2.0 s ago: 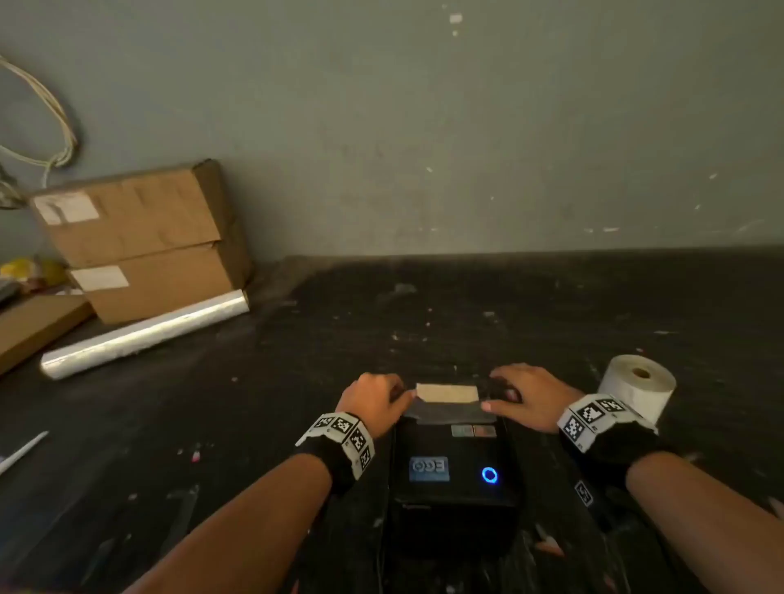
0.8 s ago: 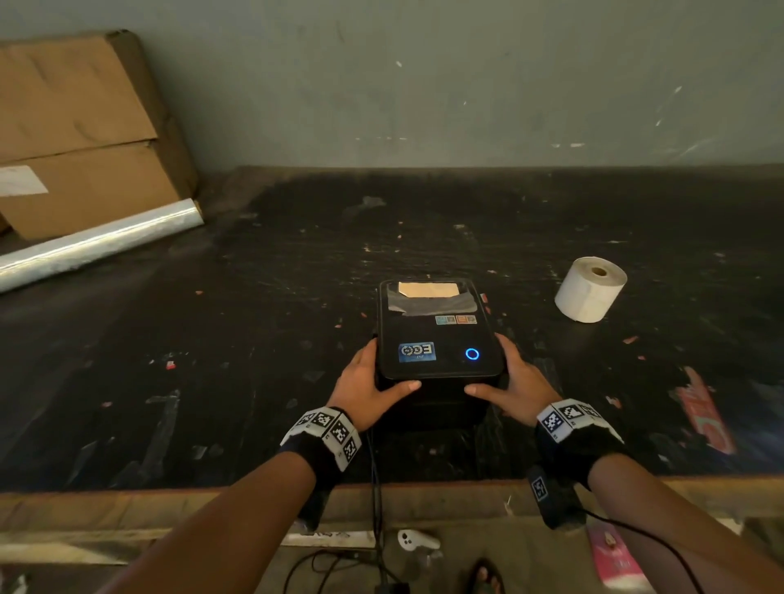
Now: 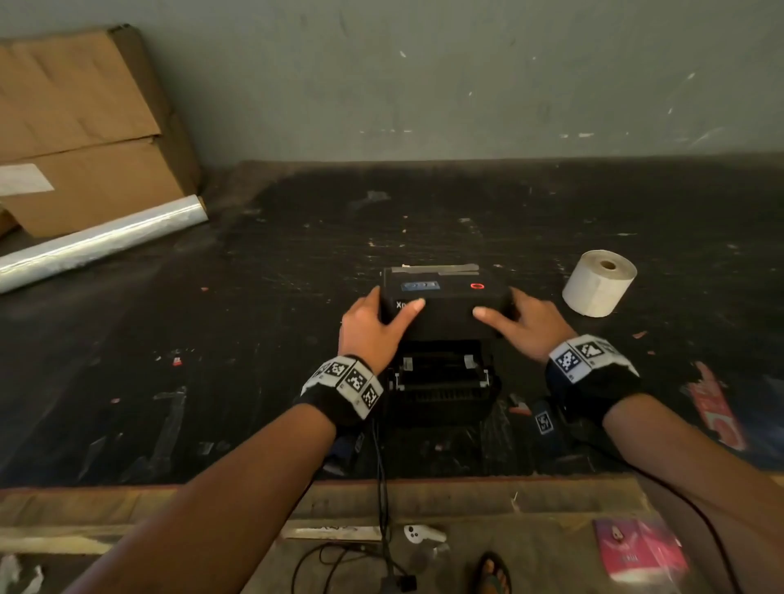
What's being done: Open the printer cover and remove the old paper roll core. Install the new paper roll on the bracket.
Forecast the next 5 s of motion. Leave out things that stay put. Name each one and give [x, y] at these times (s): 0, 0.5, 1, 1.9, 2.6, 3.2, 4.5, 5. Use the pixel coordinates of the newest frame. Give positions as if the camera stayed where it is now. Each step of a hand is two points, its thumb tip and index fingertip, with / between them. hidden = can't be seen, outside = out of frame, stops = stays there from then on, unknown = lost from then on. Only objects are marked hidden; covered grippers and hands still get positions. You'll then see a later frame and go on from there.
black printer cover: [441, 300] [438, 237] [434, 220] [431, 230] stops
brown cardboard core: hidden [435, 317] [435, 317] [435, 317] [443, 291] [561, 300] [622, 314] [624, 296]
black roll spindle bracket: hidden [467, 316] [467, 316] [467, 316] [475, 291] [605, 308] [656, 316] [658, 296]
black spindle end plate: hidden [403, 317] [403, 317] [403, 317] [410, 289] [521, 286] [532, 322] hidden
left hand: [419, 300]/[398, 292] [406, 221]/[389, 218] [403, 211]/[392, 191] [392, 290]/[383, 289] [415, 295]/[410, 271] [519, 293]/[524, 274] [538, 329]/[523, 322] [600, 300]/[589, 296]
right hand: [474, 307]/[493, 297] [475, 232]/[473, 209] [468, 198]/[462, 187] [481, 279]/[484, 280] [471, 303]/[472, 279] [611, 318]/[610, 292] [651, 323]/[641, 319] [645, 303]/[635, 300]

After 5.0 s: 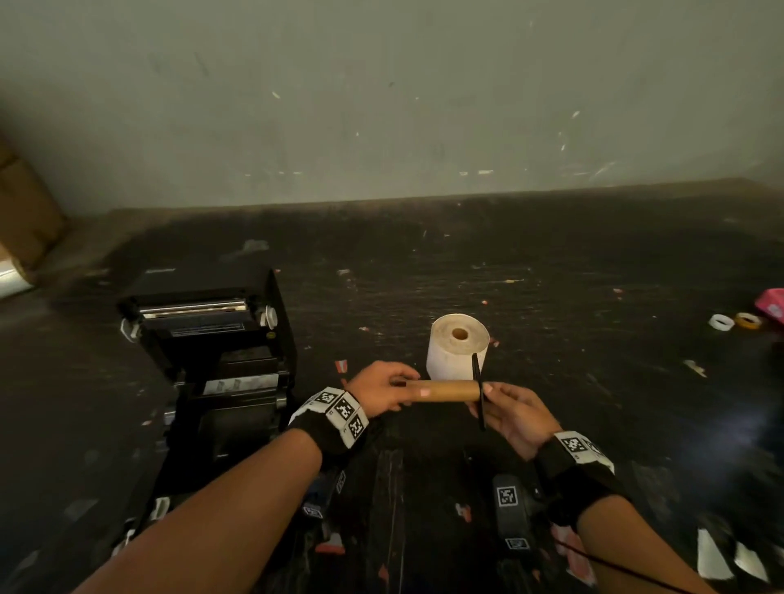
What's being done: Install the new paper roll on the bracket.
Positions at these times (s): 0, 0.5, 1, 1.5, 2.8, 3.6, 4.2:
brown cardboard core: [442, 391] [409, 402] [424, 435] stops
white paper roll: [457, 347] [457, 347] [457, 347] [456, 352] [456, 319] [446, 334] [443, 344]
black roll spindle bracket: [479, 391] [514, 406] [491, 434] [482, 434] stops
small white paper seal tab: hidden hidden hidden hidden [439, 308] [431, 320] [430, 328]
left hand: [426, 390]/[425, 380] [399, 414]/[393, 407] [412, 451]/[401, 437] [433, 367]/[419, 344] [443, 295]/[435, 292] [437, 308]/[423, 305] [434, 317]/[421, 316]
right hand: [484, 389]/[474, 385] [545, 403]/[535, 402] [521, 422]/[517, 429] [460, 337]/[467, 316] [475, 289]/[469, 295] [454, 310]/[446, 303] [450, 316]/[447, 320]

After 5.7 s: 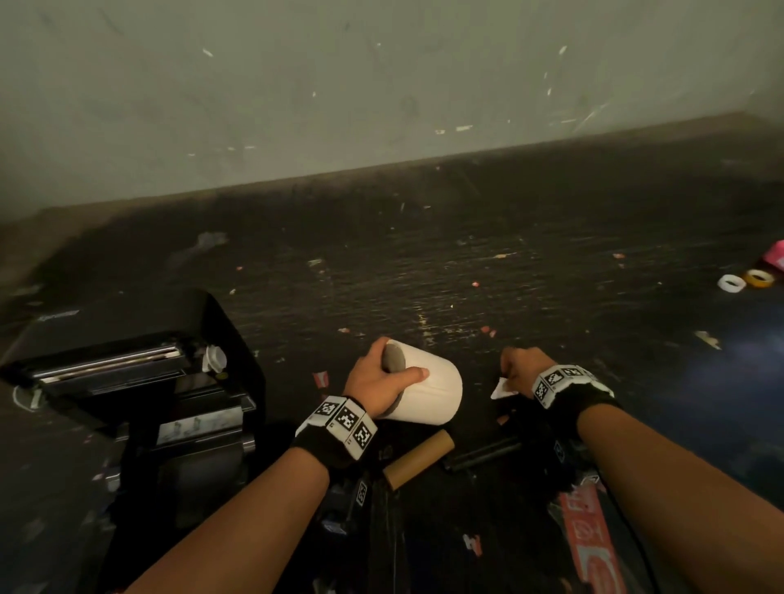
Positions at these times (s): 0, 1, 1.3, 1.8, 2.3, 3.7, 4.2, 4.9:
white paper roll: [423, 385] [418, 393] [422, 373] [449, 313] [445, 312] [466, 321] [466, 342] [519, 355]
black roll spindle bracket: [492, 451] [499, 452] [564, 383] [584, 308] [593, 309] [534, 332] [536, 332] [459, 358]
left hand: [423, 368]/[392, 339] [427, 375]/[393, 352] [418, 354]/[398, 339] [429, 295]/[427, 273] [421, 295]/[426, 265] [442, 305]/[445, 268] [440, 327]/[438, 281] [378, 445]/[362, 412]
right hand: [504, 386]/[505, 376] [512, 432]/[516, 435] [572, 374]/[576, 369] [605, 303]/[614, 285] [626, 306]/[632, 280] [529, 306]/[525, 272] [489, 328]/[508, 283] [547, 338]/[543, 316]

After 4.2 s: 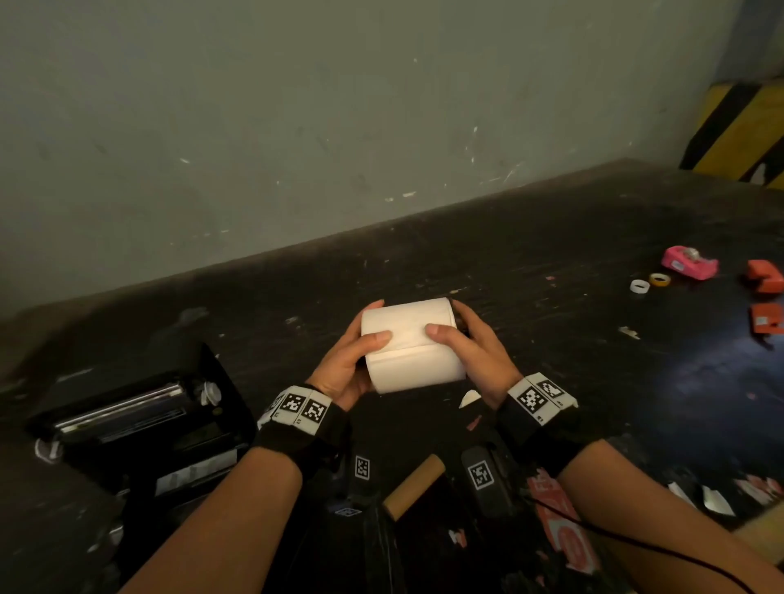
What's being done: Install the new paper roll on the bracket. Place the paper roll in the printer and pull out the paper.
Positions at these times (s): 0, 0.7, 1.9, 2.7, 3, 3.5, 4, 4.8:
white paper roll: [413, 345] [460, 353] [455, 372] [448, 357] [440, 366] [403, 370] [230, 438] [141, 502]
black roll spindle bracket: [457, 325] [411, 359] [405, 377] [396, 365] [389, 374] [443, 341] [277, 409] [192, 480]
black spindle end plate: hidden [360, 451] [360, 456] [396, 366] [390, 376] [348, 384] [142, 479] [29, 545]
left hand: [390, 334]/[386, 303] [363, 467]/[346, 441] [360, 474]/[352, 451] [389, 362]/[387, 340] [388, 365]/[389, 343] [350, 354]/[361, 345] [171, 459]/[182, 423] [64, 540]/[83, 483]
right hand: [424, 329]/[440, 298] [474, 333]/[474, 322] [467, 352]/[470, 338] [464, 338]/[460, 325] [454, 347]/[450, 328] [415, 354]/[419, 323] [270, 385]/[266, 377] [207, 475]/[207, 461]

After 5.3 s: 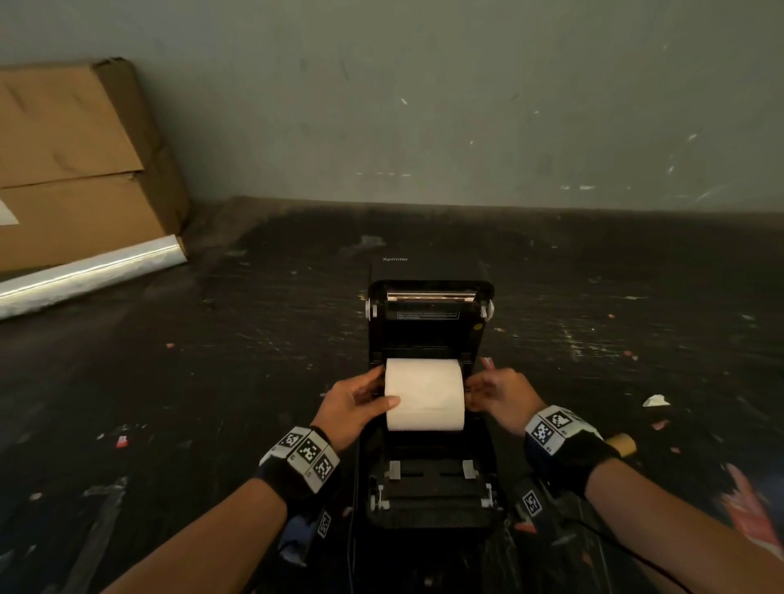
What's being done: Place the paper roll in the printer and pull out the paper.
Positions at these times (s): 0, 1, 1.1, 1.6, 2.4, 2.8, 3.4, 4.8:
white paper roll: [424, 394] [431, 405] [430, 406] stops
left hand: [394, 401]/[391, 364] [402, 416]/[390, 370] [402, 420]/[390, 373] [406, 419]/[393, 376] [411, 429]/[400, 426] [406, 445]/[399, 431] [406, 449]/[403, 438] [404, 453]/[401, 445]
right hand: [467, 399]/[460, 385] [474, 405]/[465, 393] [473, 404]/[465, 395] [455, 407]/[468, 407] [461, 435]/[469, 445] [455, 456]/[466, 463] [460, 449]/[473, 467] [456, 449]/[465, 459]

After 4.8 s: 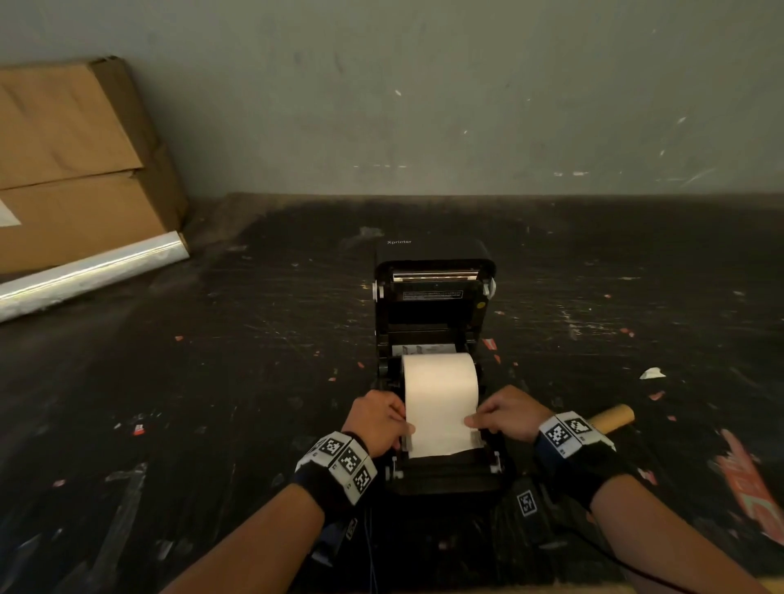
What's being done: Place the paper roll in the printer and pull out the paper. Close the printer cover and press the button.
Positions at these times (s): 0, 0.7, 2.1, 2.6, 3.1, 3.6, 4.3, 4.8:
left hand: [414, 427]/[411, 418] [413, 426]/[409, 418] [429, 459]/[432, 463] [429, 496]/[430, 492] [436, 550]/[435, 543] [433, 572]/[429, 557] [395, 233]/[371, 223] [408, 230]/[401, 241]
right hand: [464, 421]/[473, 431] [468, 426]/[473, 435] [475, 465]/[471, 467] [483, 499]/[476, 498] [499, 550]/[490, 544] [515, 555]/[501, 540] [521, 284]/[523, 274] [475, 231]/[478, 235]

